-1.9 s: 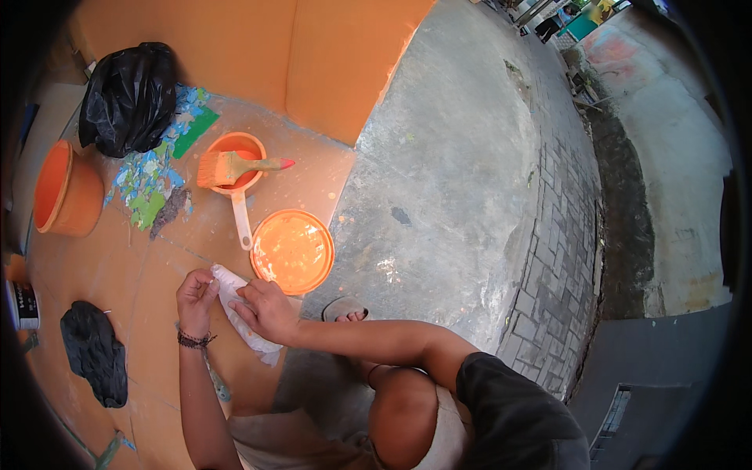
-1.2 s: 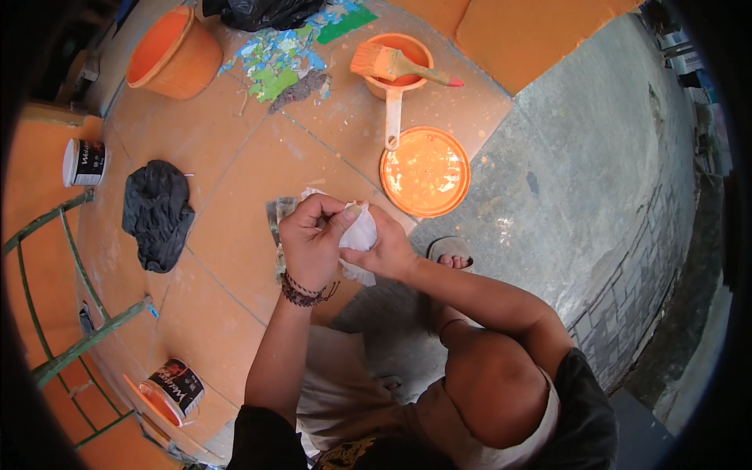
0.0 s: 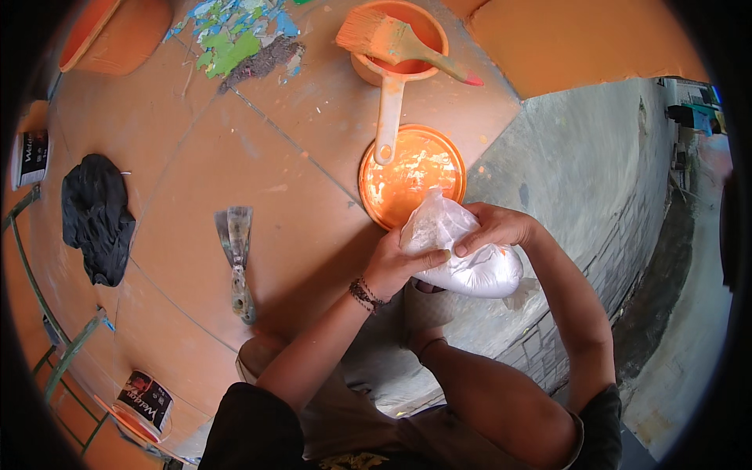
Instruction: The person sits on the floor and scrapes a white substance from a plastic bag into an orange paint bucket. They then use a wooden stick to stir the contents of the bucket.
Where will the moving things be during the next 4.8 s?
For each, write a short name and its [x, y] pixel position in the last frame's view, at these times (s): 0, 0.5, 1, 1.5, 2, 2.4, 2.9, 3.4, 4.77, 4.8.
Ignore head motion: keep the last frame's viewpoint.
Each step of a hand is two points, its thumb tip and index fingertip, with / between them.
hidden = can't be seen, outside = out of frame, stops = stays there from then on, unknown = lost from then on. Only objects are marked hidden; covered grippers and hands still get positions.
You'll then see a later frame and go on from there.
plastic bag of white powder: [464, 251] [454, 244] [465, 238] [461, 234] [457, 240] [459, 242] [455, 243] [463, 243] [473, 238] [473, 237]
left hand: [445, 253]/[440, 227] [424, 229]/[421, 216] [422, 220]/[428, 214] [413, 211]/[427, 218] [414, 212]/[423, 214] [420, 217]/[429, 212] [413, 216]/[421, 215] [418, 210]/[432, 217] [428, 205]/[436, 210] [427, 205]/[435, 210]
right hand: [459, 256]/[438, 228] [440, 209]/[430, 211] [443, 195]/[434, 207] [437, 192]/[434, 205] [439, 198]/[435, 209] [434, 202]/[429, 213] [425, 212]/[422, 214] [437, 208]/[431, 211] [443, 210]/[443, 208] [442, 209]/[442, 208]

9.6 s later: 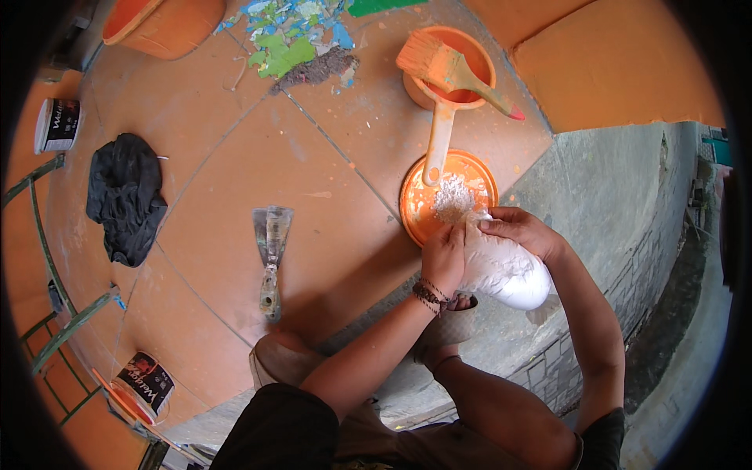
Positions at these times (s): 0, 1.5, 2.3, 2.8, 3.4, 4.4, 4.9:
plastic bag of white powder: [503, 266] [452, 323] [352, 332] [385, 330] [394, 308] [337, 291] [337, 291]
left hand: [459, 222]/[467, 234] [447, 332]/[444, 288] [314, 313]/[312, 303] [349, 345]/[338, 339] [354, 270]/[355, 265] [294, 319]/[262, 312] [377, 343]/[350, 333]
right hand: [484, 223]/[474, 226] [464, 314]/[471, 293] [368, 360]/[377, 324] [554, 264]/[552, 251] [422, 338]/[431, 308] [469, 330]/[467, 322] [547, 161]/[555, 131]

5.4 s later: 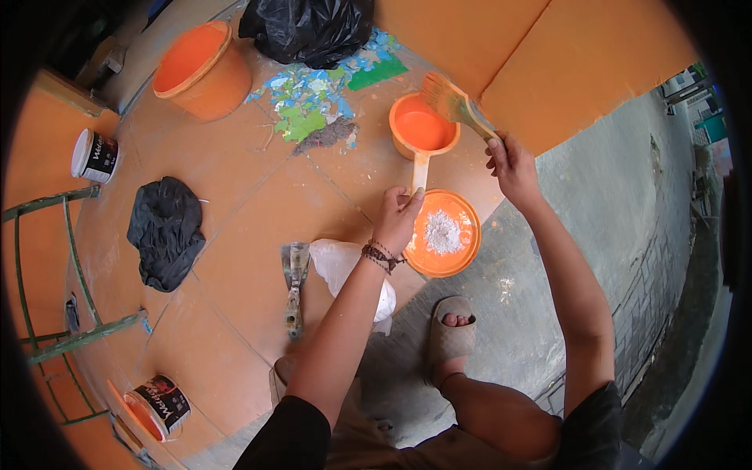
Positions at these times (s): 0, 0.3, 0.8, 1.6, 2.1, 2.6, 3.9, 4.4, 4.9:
paintbrush with orange bristles: [458, 108] [512, 140] [555, 205] [528, 210] [522, 204] [511, 210] [433, 166] [429, 188] [419, 176]
orange plastic dipper: [424, 129] [449, 142] [438, 166] [420, 175] [427, 173] [443, 180] stops
left hand: [428, 199]/[414, 195] [431, 207]/[430, 201] [380, 242]/[382, 233] [365, 237]/[365, 232] [385, 233]/[387, 223] [275, 296]/[270, 299] [226, 349]/[217, 348] [214, 376]/[194, 371] [190, 405]/[175, 397]
right hand: [499, 147]/[498, 144] [541, 191]/[527, 191] [604, 274]/[584, 255] [571, 264]/[562, 252] [570, 249]/[572, 231] [552, 273]/[538, 261] [413, 260]/[418, 241] [417, 370]/[420, 356] outside

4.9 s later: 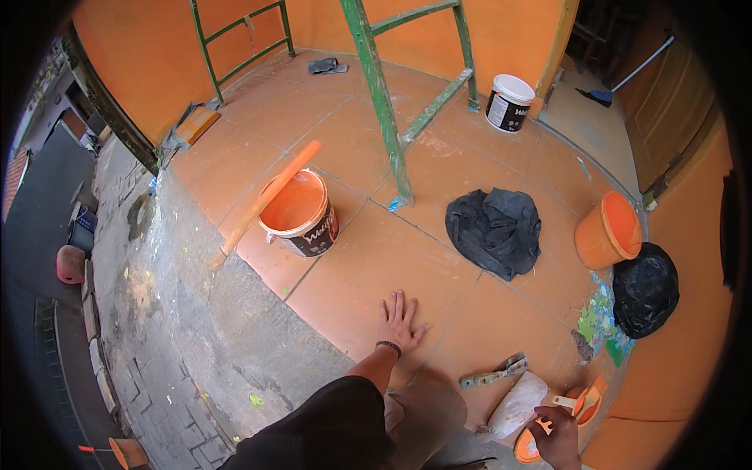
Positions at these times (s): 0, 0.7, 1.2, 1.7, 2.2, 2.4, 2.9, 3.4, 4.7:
left hand: [428, 324]/[414, 296] [427, 328]/[417, 297] [438, 309]/[429, 283] [433, 311]/[426, 281] [440, 320]/[429, 289] [438, 323]/[428, 290] [432, 330]/[430, 298] [462, 312]/[451, 286] [472, 293]/[460, 268]
right hand: [534, 424]/[540, 409] [435, 324]/[440, 318] [441, 300]/[443, 293] [442, 301]/[442, 299] [442, 303]/[444, 299] [440, 305]/[442, 301] [442, 310]/[444, 308] [478, 298]/[479, 296] [626, 227]/[621, 230]

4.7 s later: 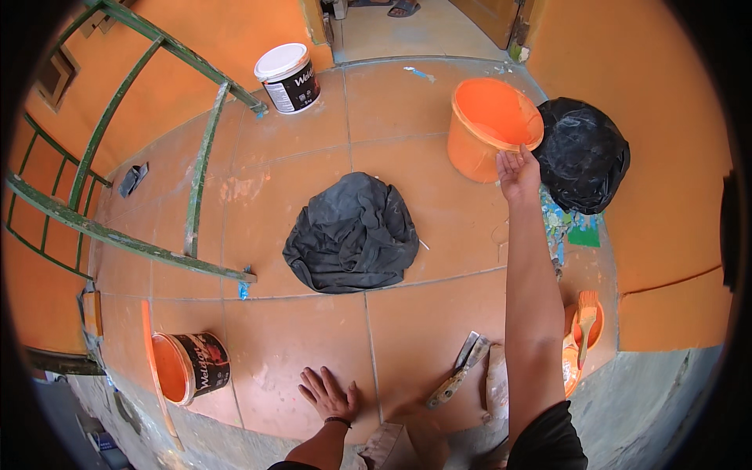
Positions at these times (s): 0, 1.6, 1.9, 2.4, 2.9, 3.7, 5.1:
orange plastic bucket: [492, 128] [501, 303] [509, 309] stops
paint-coated wooden stirring stick: [155, 376] [155, 376] [155, 376] [155, 376] [155, 376] [171, 393] [520, 437]
right hand: [523, 145]/[515, 147] [553, 372]/[534, 372] [433, 433]/[444, 424] [388, 453]/[413, 445] outside unknown

